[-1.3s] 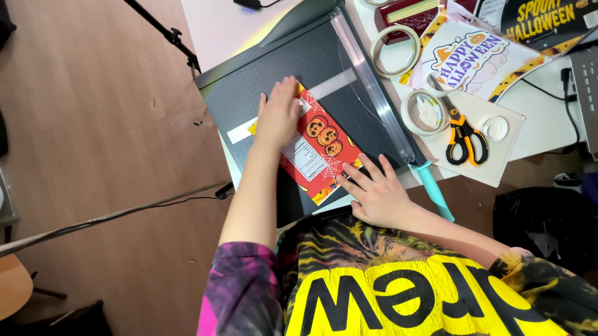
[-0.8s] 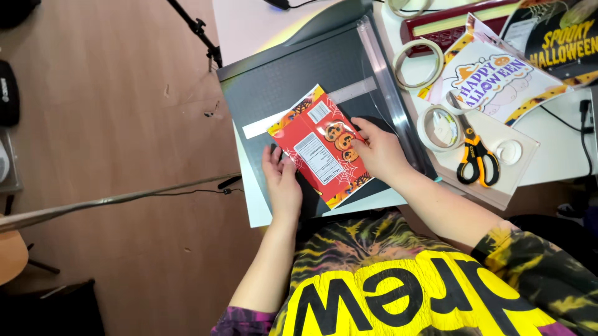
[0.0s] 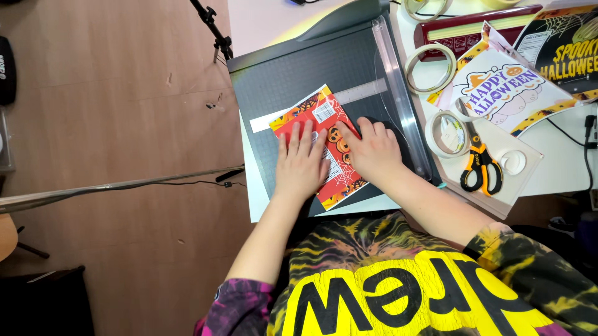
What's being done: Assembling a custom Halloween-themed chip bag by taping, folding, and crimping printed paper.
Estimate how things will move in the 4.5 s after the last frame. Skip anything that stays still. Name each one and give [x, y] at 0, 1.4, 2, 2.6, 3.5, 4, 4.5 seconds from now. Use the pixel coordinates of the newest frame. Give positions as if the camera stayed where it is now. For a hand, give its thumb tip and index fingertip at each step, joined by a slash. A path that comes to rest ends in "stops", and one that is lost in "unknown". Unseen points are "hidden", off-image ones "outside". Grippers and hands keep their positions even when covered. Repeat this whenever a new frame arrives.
red Halloween cauldron chip bag: [320, 147] [329, 147] [332, 145] [335, 163] [336, 156] [337, 155] [328, 159]
left hand: [325, 157]/[323, 130] [341, 162]/[330, 118] [343, 134]/[336, 109] [308, 149]/[303, 144] [328, 192]/[313, 165] [311, 203]/[298, 175] [307, 205]/[297, 176]
right hand: [352, 146]/[342, 124] [395, 180]/[386, 168] [393, 186]/[388, 169] [369, 171]/[372, 153] [344, 223]/[347, 182] [326, 195]/[333, 156] [328, 157]/[339, 118]

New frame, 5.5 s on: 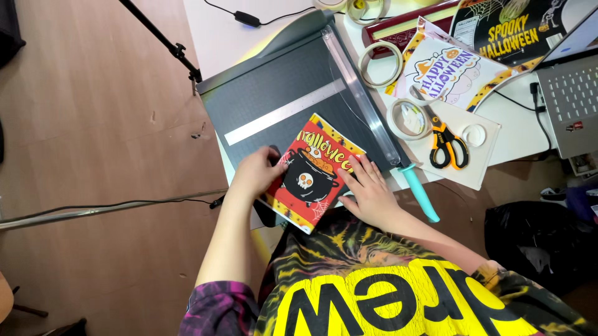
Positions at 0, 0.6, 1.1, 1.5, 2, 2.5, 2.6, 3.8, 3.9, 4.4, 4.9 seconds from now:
red Halloween cauldron chip bag: [311, 174] [293, 150] [296, 163] [278, 145] [263, 149] stops
white Happy Halloween printed wrapper: [447, 70] [447, 70] [447, 70] [447, 70] [433, 73] [476, 49] [498, 24] [496, 67] stops
orange and black scissors: [442, 133] [442, 133] [442, 133] [442, 133] [442, 133] [442, 133] [442, 133] [464, 126] [473, 124] [449, 114] [444, 118]
small white coil of tape backing: [475, 135] [475, 135] [475, 135] [475, 135] [475, 135] [475, 135] [475, 135] [499, 113] [506, 116] [480, 97] [437, 98]
left hand: [286, 167]/[276, 156] [296, 180]/[292, 166] [304, 193]/[301, 174] [283, 173]/[281, 158] [271, 169]/[268, 159] stops
right hand: [340, 198]/[339, 170] [342, 180]/[339, 160] [353, 175]/[348, 169] [380, 144]/[378, 136] [450, 63]/[456, 44] [521, 37]/[518, 33] [538, 20]/[540, 19] [462, 144]/[472, 122] [473, 141]/[478, 118] [449, 129]/[450, 106] [406, 51]/[408, 45]

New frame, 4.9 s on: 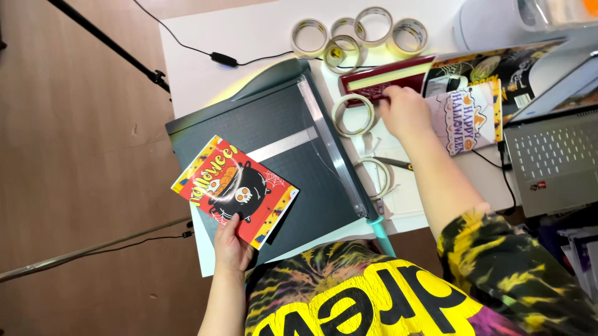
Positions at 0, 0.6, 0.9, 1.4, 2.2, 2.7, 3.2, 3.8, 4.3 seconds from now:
red Halloween cauldron chip bag: [235, 191] [235, 191] [222, 193] [163, 180] [330, 123] [320, 138] [287, 154] [293, 163] [296, 191]
maroon paper crimper: [386, 80] [391, 79] [391, 67] [274, 203] [267, 211] [251, 203] [258, 192] [264, 196] [265, 220]
small white coil of tape backing: [407, 150] [356, 146] stops
left hand: [237, 215]/[236, 204] [243, 216]/[239, 201] [232, 219]/[230, 202] [189, 216]/[168, 198] [260, 228]/[267, 210] [263, 237]/[244, 206] [230, 198]/[220, 178] [232, 207]/[216, 183] [234, 247]/[218, 233]
right hand: [379, 102]/[382, 96] [395, 107]/[409, 81] [395, 105]/[412, 82] [285, 229]/[285, 209] [338, 164]/[345, 159] [321, 176]/[330, 163] [297, 194]/[300, 182] [300, 195]/[304, 182] [309, 204]/[308, 197]

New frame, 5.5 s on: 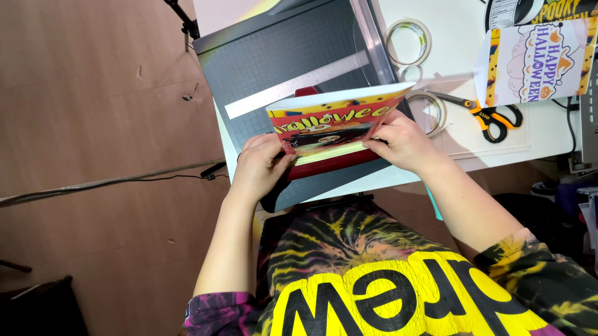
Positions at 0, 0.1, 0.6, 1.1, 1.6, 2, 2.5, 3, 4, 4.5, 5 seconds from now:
red Halloween cauldron chip bag: [335, 123] [334, 121] [335, 115] [330, 96] [292, 64] [279, 65] [278, 62] [257, 99] [201, 74] [169, 71] [186, 74]
maroon paper crimper: [325, 157] [325, 157] [326, 154] [323, 157] [299, 132] [300, 127] [301, 127] [321, 130] [308, 117] [313, 111] [302, 127]
left hand: [292, 158]/[290, 149] [293, 158]/[291, 149] [291, 154]/[288, 150] [274, 159]/[272, 137] [276, 163]/[240, 114] [264, 132]/[256, 129] [263, 133]/[255, 131] [303, 170]/[295, 159] [208, 123]/[194, 107] [194, 122]/[178, 109] [206, 127]/[191, 113]
right hand: [363, 143]/[366, 137] [364, 141]/[365, 138] [388, 127]/[389, 118] [361, 137]/[364, 133] [335, 104]/[342, 100] [332, 105]/[336, 100] [354, 108]/[355, 91] [337, 90]/[345, 68] [334, 109]/[304, 98] [313, 125]/[326, 85] [303, 134]/[317, 119]

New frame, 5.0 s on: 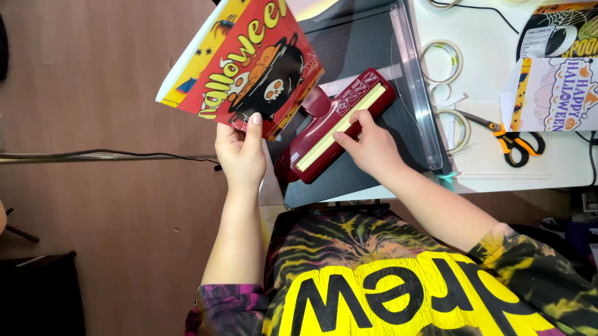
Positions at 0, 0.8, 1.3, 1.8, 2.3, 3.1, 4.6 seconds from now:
red Halloween cauldron chip bag: [248, 65] [307, 56] [398, 53] [356, 62] [359, 59] [344, 65] [335, 85]
maroon paper crimper: [336, 128] [341, 112] [345, 113] [335, 125] [336, 123] [340, 125] [350, 165]
left hand: [256, 115]/[245, 100] [282, 88]/[280, 85] [311, 132]/[305, 78] [300, 154]/[292, 105] [301, 151]/[292, 104] [308, 116]/[301, 117] [312, 152]/[308, 150]
right hand: [337, 135]/[351, 122] [369, 106]/[362, 82] [391, 92]/[391, 78] [367, 95]/[362, 85] [368, 95]/[362, 82] [373, 107]/[376, 101] [413, 179]/[414, 152]

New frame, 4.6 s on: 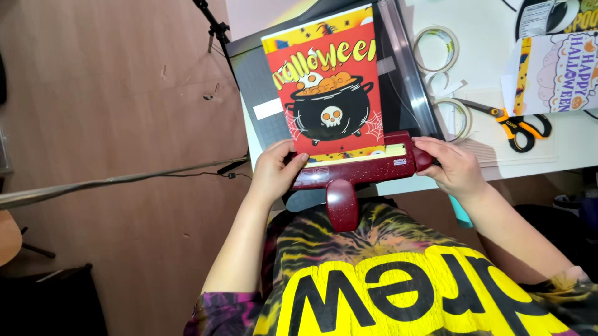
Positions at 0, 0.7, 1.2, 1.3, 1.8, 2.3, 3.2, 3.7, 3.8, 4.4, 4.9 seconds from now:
red Halloween cauldron chip bag: [325, 86] [327, 96] [325, 100] [326, 101] [329, 104] [324, 102] [331, 105] [324, 102] [324, 102] [330, 109] [331, 106]
left hand: [308, 157]/[304, 155] [300, 153]/[301, 150] [294, 157]/[300, 155] [294, 156]/[300, 153] [299, 157]/[298, 149] [305, 161]/[295, 145] [301, 154]/[297, 147] [294, 154]/[294, 145] [294, 152]/[295, 145] [296, 146]/[298, 144] [292, 142]/[295, 142]
right hand: [414, 175]/[413, 147] [423, 178]/[415, 147] [423, 160]/[413, 157] [422, 151]/[412, 162] [411, 136]/[405, 158] [423, 126]/[415, 151] [422, 139]/[412, 151] [417, 166]/[410, 155] [418, 164]/[411, 152] [412, 147]/[406, 159] [424, 151]/[412, 150]

